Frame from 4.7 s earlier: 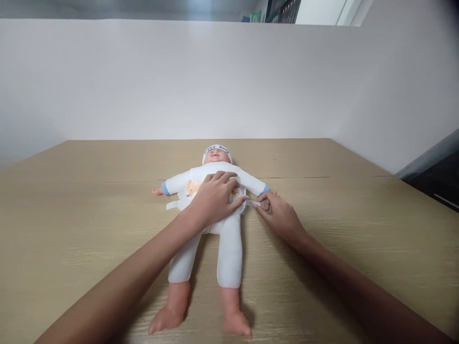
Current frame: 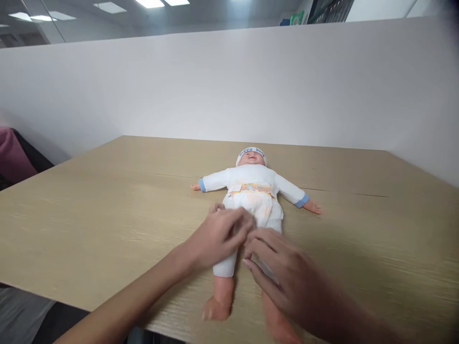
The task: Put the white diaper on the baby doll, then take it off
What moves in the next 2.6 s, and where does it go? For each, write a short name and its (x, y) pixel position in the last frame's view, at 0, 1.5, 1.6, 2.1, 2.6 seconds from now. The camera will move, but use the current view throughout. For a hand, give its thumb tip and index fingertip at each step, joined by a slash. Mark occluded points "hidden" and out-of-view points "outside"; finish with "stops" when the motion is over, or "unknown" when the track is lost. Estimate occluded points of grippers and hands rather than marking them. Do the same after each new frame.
white diaper with orange print: (252, 204) (252, 212) stops
left hand: (245, 221)/(246, 223) (247, 233)/(241, 237) (246, 233)/(238, 238) (244, 228)/(225, 218) (249, 229)/(242, 224)
right hand: (253, 253)/(252, 265) (257, 247)/(256, 238) (256, 248)/(257, 239) (266, 234)/(278, 230) (259, 234)/(270, 245)

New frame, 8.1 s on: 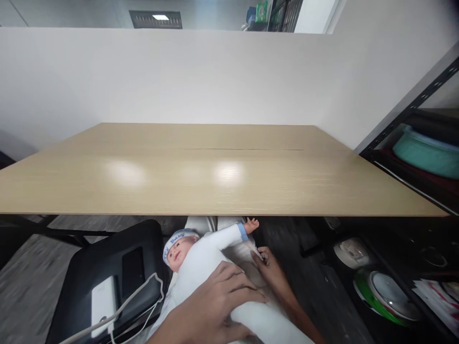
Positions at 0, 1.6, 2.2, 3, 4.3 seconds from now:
baby doll in white outfit: (222, 291) (217, 286) (217, 287) (225, 294) (223, 157)
left hand: (255, 335)/(268, 303) (263, 343)/(270, 302) outside/(276, 317) (177, 312)/(180, 279) (202, 151)/(199, 146)
right hand: (251, 251)/(255, 256) (257, 216)/(258, 216) (247, 248)/(242, 228) (254, 248)/(240, 236) (241, 151)/(243, 152)

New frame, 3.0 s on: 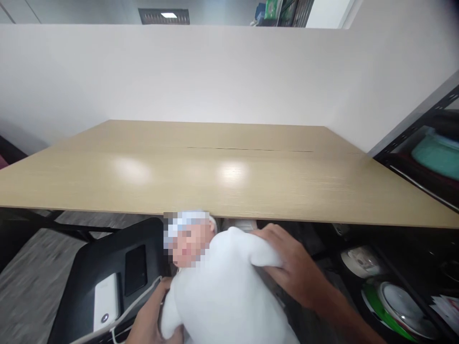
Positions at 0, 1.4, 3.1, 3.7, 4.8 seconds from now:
baby doll in white outfit: (231, 304) (229, 157) (228, 150) stops
white diaper with orange print: hidden hidden (239, 255) (227, 233) (223, 218)
left hand: (179, 316)/(183, 282) (208, 150)/(204, 145) (233, 282)/(224, 248) (229, 257)/(226, 246) (238, 181)/(248, 180)
right hand: (261, 255)/(246, 241) (247, 151)/(249, 152) (248, 287)/(250, 275) (225, 233)/(222, 209) (221, 220)/(219, 200)

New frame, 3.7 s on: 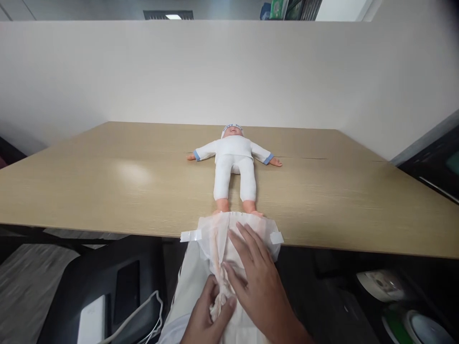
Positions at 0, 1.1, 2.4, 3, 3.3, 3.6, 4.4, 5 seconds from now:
baby doll in white outfit: (234, 160) (234, 157) (237, 143) (235, 142) (235, 143) (231, 145) (232, 157) (231, 154)
white diaper with orange print: (233, 260) (228, 240) (233, 197) (233, 197) (233, 193) (233, 192) (234, 187) (234, 188)
left hand: (236, 297)/(231, 276) (246, 198)/(258, 196) (249, 150)/(254, 135) (248, 153)/(253, 135) (250, 149)/(253, 135) (247, 155)/(252, 140) (203, 196)/(221, 187) (222, 204)/(223, 193)
right hand: (231, 264)/(227, 235) (226, 245)/(223, 219) (251, 162)/(249, 157) (259, 161)/(259, 159) (231, 171)/(229, 160) unknown

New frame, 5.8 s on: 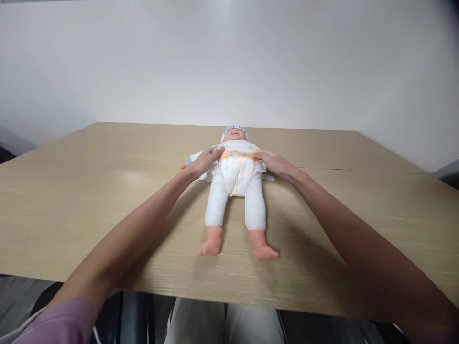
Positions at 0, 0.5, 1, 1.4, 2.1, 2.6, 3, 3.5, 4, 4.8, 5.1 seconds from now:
white diaper with orange print: (237, 173) (237, 182) (235, 184) (236, 183) (236, 183) (236, 184) (235, 184) (234, 184) (235, 180) (232, 186) (231, 187)
left hand: (230, 147)/(224, 161) (219, 152)/(222, 150) (265, 173)/(259, 171) (265, 182)/(258, 170) (262, 181)/(257, 165) (260, 181)/(257, 167) (263, 184)/(258, 167) (259, 180)/(257, 166) (212, 164)/(208, 163) (208, 165)/(199, 174) (230, 159)/(221, 172)
right hand: (251, 155)/(249, 161) (267, 176)/(268, 175) (267, 185)/(278, 190) (271, 172)/(280, 182) (258, 176)/(252, 168) (253, 169)/(261, 175) (264, 166)/(270, 175) (253, 173)/(251, 167) (256, 175)/(247, 169) (216, 171)/(214, 164) (213, 171)/(210, 156)

